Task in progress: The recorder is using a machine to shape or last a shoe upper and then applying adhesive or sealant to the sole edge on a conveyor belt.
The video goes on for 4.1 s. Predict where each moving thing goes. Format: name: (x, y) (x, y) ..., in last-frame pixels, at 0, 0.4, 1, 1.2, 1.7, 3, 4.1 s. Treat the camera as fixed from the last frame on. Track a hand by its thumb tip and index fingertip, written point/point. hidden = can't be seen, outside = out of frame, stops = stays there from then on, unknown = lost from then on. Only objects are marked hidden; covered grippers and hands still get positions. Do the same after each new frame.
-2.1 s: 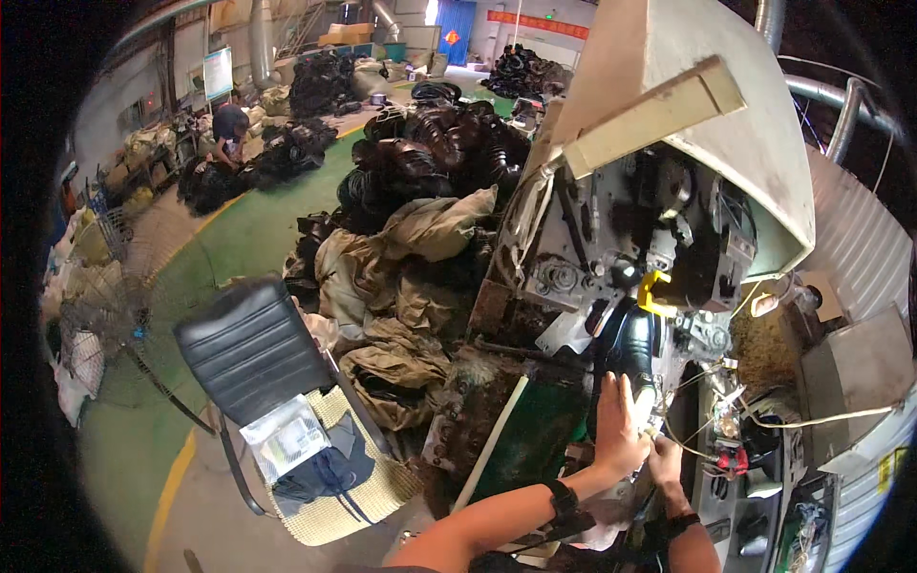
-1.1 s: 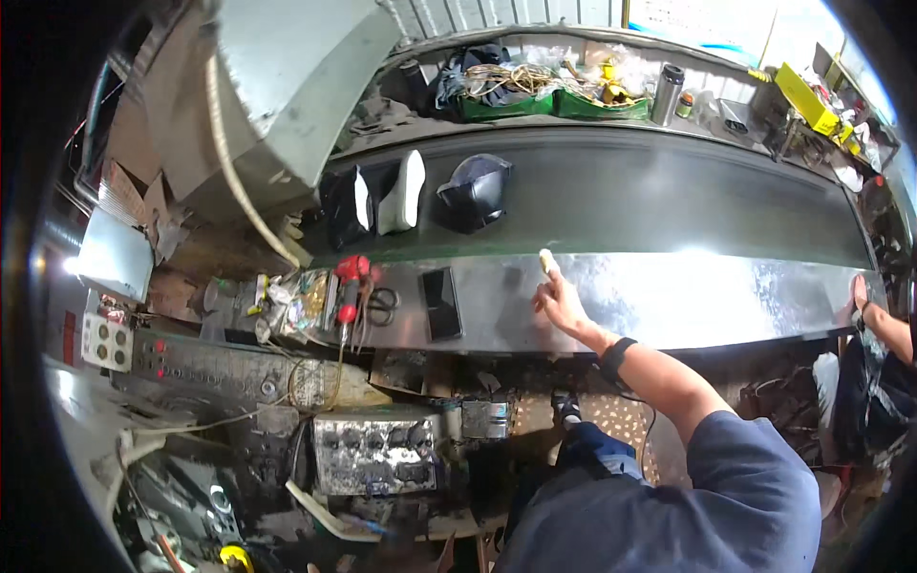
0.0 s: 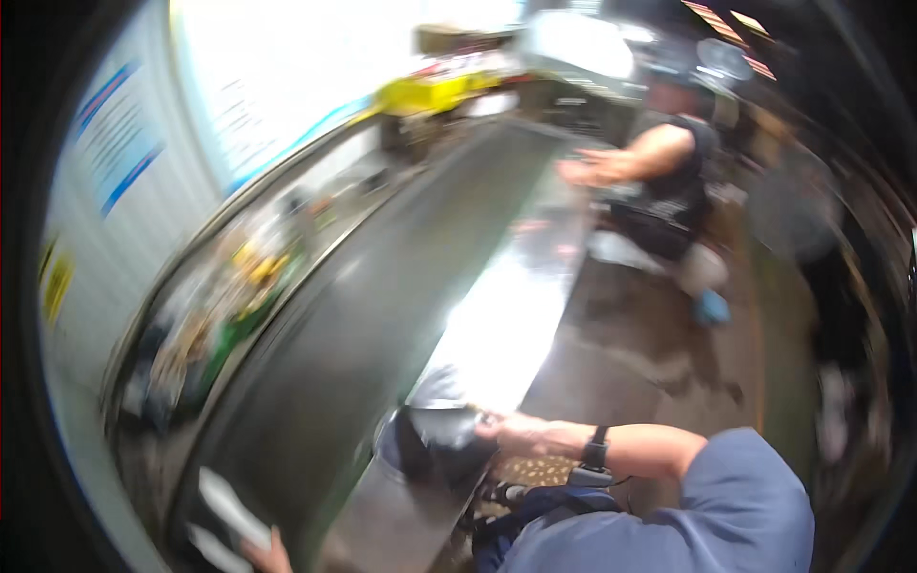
black leather shoe upper: (434, 444) (515, 448) (481, 408) (480, 406) (475, 501) (462, 483) outside
green shoe last with white insole: (234, 509) (289, 507) (420, 485) (444, 477) (521, 467) (516, 491) outside
left hand: (275, 522)/(252, 522) (280, 504)/(240, 501) (454, 512)/(440, 491) (504, 491)/(506, 473) (380, 466)/(405, 465) (409, 462)/(398, 473) outside
right hand: (488, 424)/(486, 405) (544, 443)/(536, 420) (507, 392)/(498, 403) (525, 379)/(519, 390) (543, 473)/(529, 451) (540, 501)/(498, 469) outside

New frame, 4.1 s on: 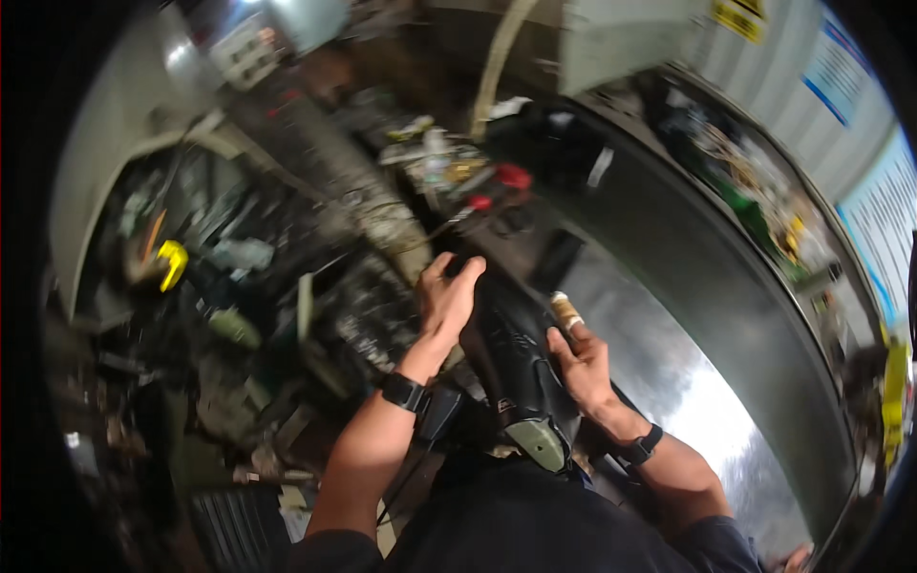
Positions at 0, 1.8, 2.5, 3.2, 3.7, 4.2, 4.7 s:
black leather shoe on green last: (222, 315) hidden hidden hidden hidden hidden (239, 456)
black leather shoe upper: (512, 351) (274, 324) (275, 327) (247, 314) stops
green shoe last with white insole: (536, 440) (300, 378) (303, 383) (273, 368) (237, 365) stops
left hand: (484, 264)/(476, 266) (248, 350)/(258, 337) (250, 348)/(257, 337) (279, 419)/(275, 417) (210, 400)/(197, 367) (333, 426)/(317, 413) (188, 476)/(193, 463)
right hand: (555, 332)/(557, 310) (276, 307)/(278, 305) (272, 303)/(277, 304) (258, 393)/(257, 335) (223, 340)/(224, 313) (312, 332)/(316, 316) (306, 387)/(306, 353)

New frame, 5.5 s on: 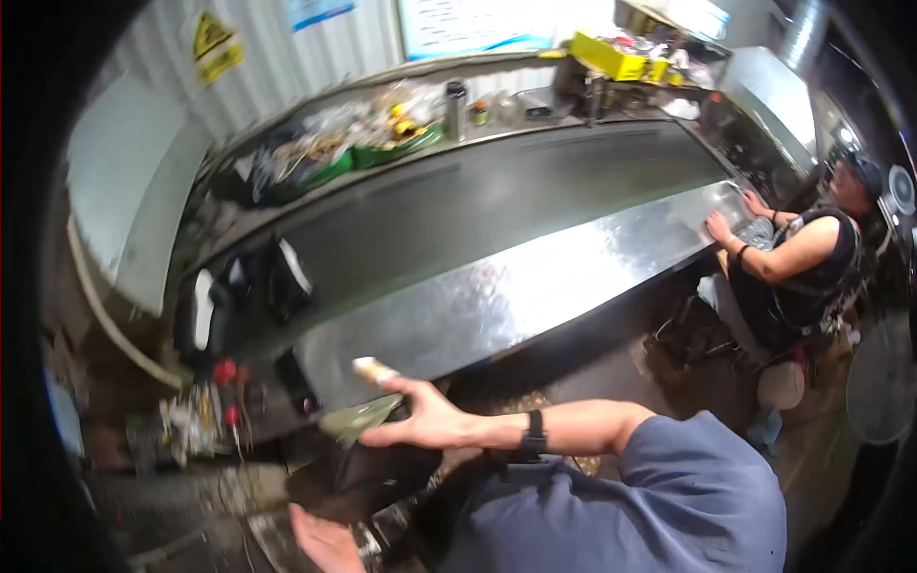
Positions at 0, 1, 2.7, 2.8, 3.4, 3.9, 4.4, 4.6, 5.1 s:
black leather shoe on green last: (370, 456) (613, 187) (613, 187) (613, 187) (613, 187) hidden hidden hidden hidden
black leather shoe upper: hidden hidden (347, 479) (367, 456) (546, 226) (607, 176) stops
green shoe last with white insole: hidden hidden (350, 481) (368, 462) (532, 235) hidden hidden hidden hidden
black leather shoe on last with white insole: (287, 278) (287, 278) (287, 278) (287, 278) (287, 278) (287, 278) (287, 278) (323, 252) (331, 257)
left hand: (293, 509)/(310, 491) outside (358, 564)/(327, 550) (338, 528)/(341, 501) (409, 363)/(408, 351) (369, 437)/(362, 429) (343, 310)/(338, 300) (329, 259)/(301, 258) (332, 247)/(327, 246)
right hand: (371, 429)/(366, 364) (494, 346)/(493, 329) (361, 361)/(349, 383) (386, 345)/(360, 361) (570, 193)/(585, 159) (457, 271)/(447, 245) (486, 351)/(475, 321) (497, 360)/(499, 338) (517, 384)/(535, 369)

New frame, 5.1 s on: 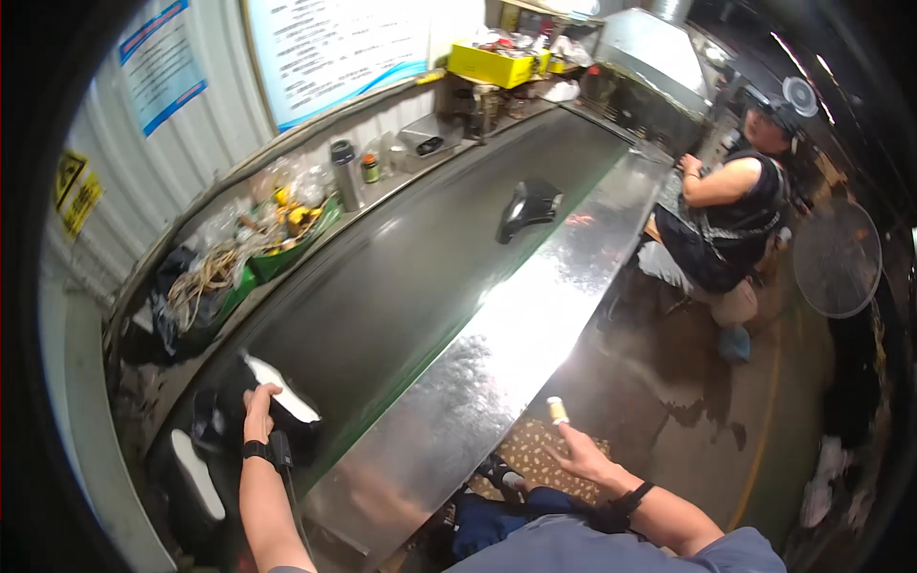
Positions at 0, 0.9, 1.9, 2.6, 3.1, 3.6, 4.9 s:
black leather shoe on last with white insole: (275, 394) (422, 446) (431, 452) (418, 448) (459, 402) (456, 442) (425, 406)
metal lasting pliers: hidden hidden hidden (560, 382) (490, 370) (527, 390) (451, 428)
left hand: (275, 390)/(266, 387) (451, 443)/(403, 422) (286, 540)/(277, 539) (436, 443)/(404, 415) (328, 434)/(400, 389) (441, 452)/(434, 415) (427, 407)/(402, 377)
right hand: (548, 451)/(555, 428) (488, 411)/(490, 372) (462, 439)/(456, 410) (550, 406)/(541, 389) (499, 404)/(475, 387) (520, 461)/(508, 385) (472, 437)/(468, 424)

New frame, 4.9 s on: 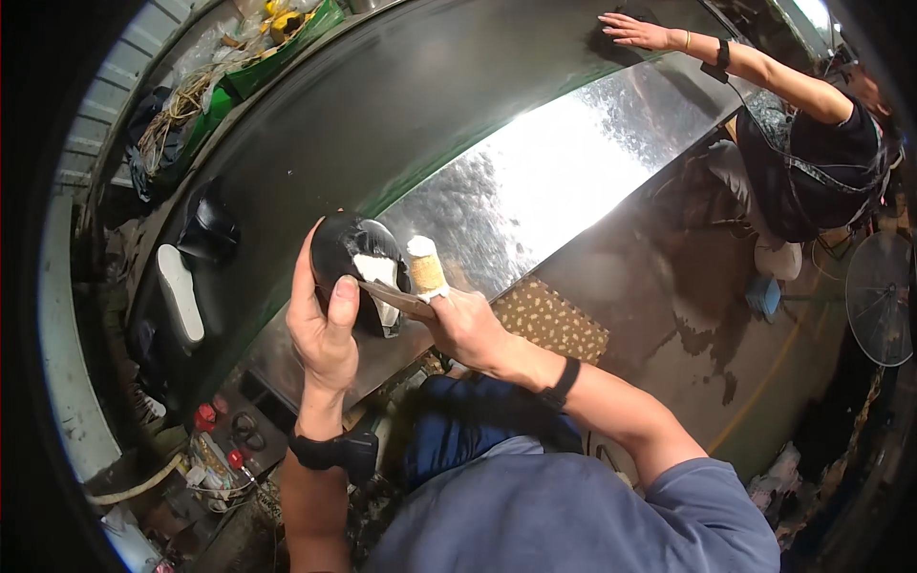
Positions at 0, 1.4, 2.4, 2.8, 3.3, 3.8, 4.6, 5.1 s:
black leather shoe on last with white insole: (358, 269) (351, 294) (347, 317) (344, 325) (337, 340) (339, 336) outside (289, 466)
metal lasting pliers: (401, 301) (391, 322) (387, 333) (392, 354) (391, 357) (476, 299) (239, 436) hidden
left hand: (343, 278)/(324, 225) (326, 306)/(314, 253) (327, 330)/(299, 282) (330, 339)/(308, 280) (323, 363)/(283, 308) (338, 345)/(297, 315) outside (195, 548)/(178, 513)
right hand: (429, 317)/(424, 300) (419, 336)/(412, 320) (437, 341)/(427, 323) (417, 371)/(419, 361) (430, 379)/(422, 360) (493, 330)/(495, 319) (254, 450)/(233, 423) (304, 381)/(307, 424)

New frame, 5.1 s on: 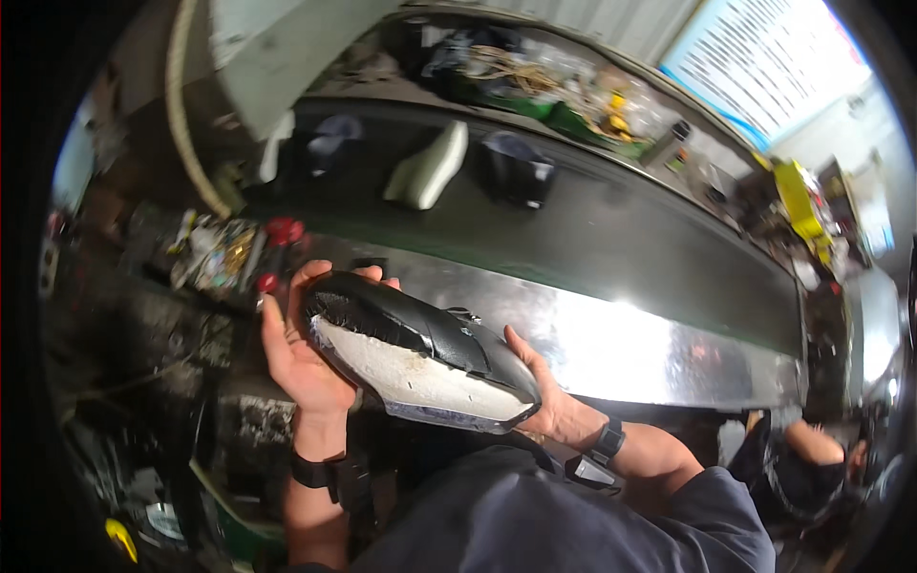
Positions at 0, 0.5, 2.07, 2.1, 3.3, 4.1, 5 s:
black leather shoe on last with white insole: (418, 354) (529, 359) (730, 288) (730, 288) hidden hidden hidden
black leather shoe upper: (517, 169) (517, 169) (568, 175) (572, 178) (649, 341) (552, 342) (526, 346)
green shoe last with white insole: (428, 166) (428, 166) (428, 166) (428, 166) (563, 331) (569, 392) (562, 401)
left hand: (277, 292)/(322, 257) (591, 320)/(569, 250) (362, 365)/(355, 355) (363, 359)/(356, 351) (535, 394)/(559, 389) (529, 267)/(518, 275) (509, 294)/(496, 295)
right hand: (510, 327)/(465, 347) (565, 483)/(610, 407) (572, 192)/(592, 199) (580, 191)/(598, 194) (653, 399)/(643, 388) (536, 412)/(597, 374) (543, 428)/(565, 375)

